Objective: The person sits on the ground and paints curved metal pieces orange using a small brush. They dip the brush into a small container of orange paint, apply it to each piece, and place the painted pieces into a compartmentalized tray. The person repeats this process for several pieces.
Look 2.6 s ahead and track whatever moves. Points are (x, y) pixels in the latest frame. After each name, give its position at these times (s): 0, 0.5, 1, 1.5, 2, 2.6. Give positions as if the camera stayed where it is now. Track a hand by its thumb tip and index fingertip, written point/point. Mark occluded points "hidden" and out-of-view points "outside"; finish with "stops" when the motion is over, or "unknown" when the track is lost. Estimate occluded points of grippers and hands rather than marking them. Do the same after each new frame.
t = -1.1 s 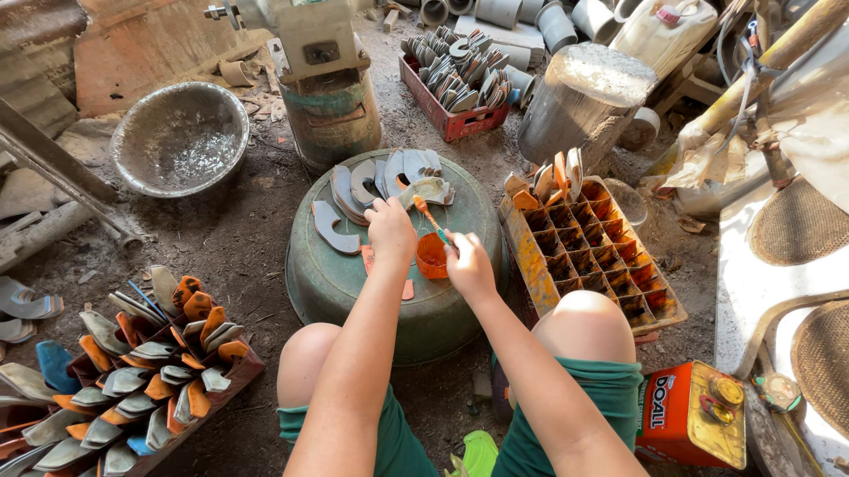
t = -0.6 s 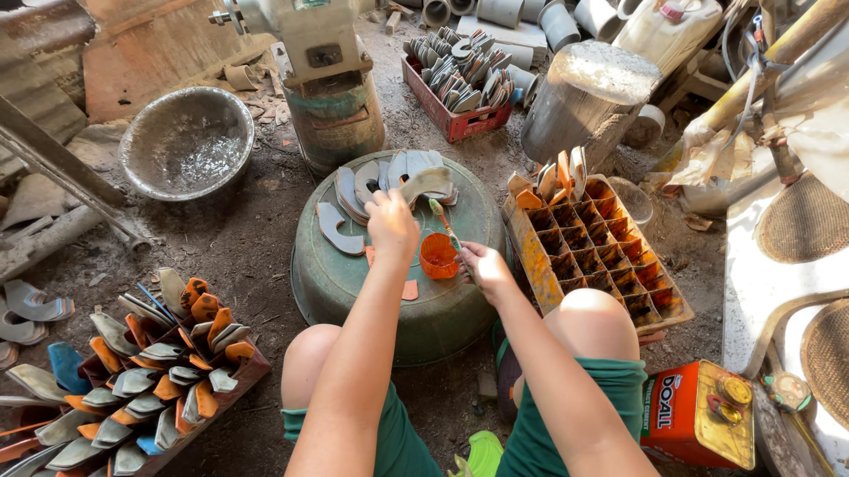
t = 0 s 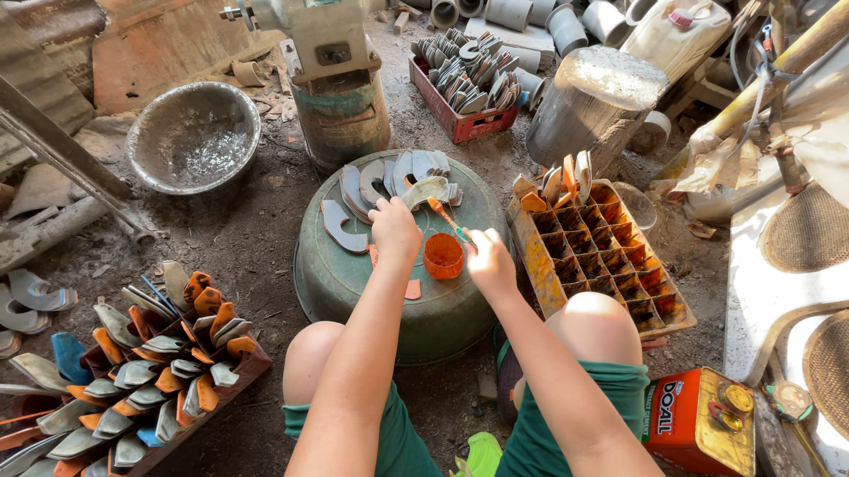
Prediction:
small green-handled brush: (450, 223) (474, 204) (461, 211) (464, 214) (460, 207) (455, 219)
right hand: (472, 241)/(470, 228) (488, 228)/(486, 217) (471, 232)/(470, 219) (468, 237)/(469, 225) (463, 233)/(462, 222) (471, 241)/(468, 230)

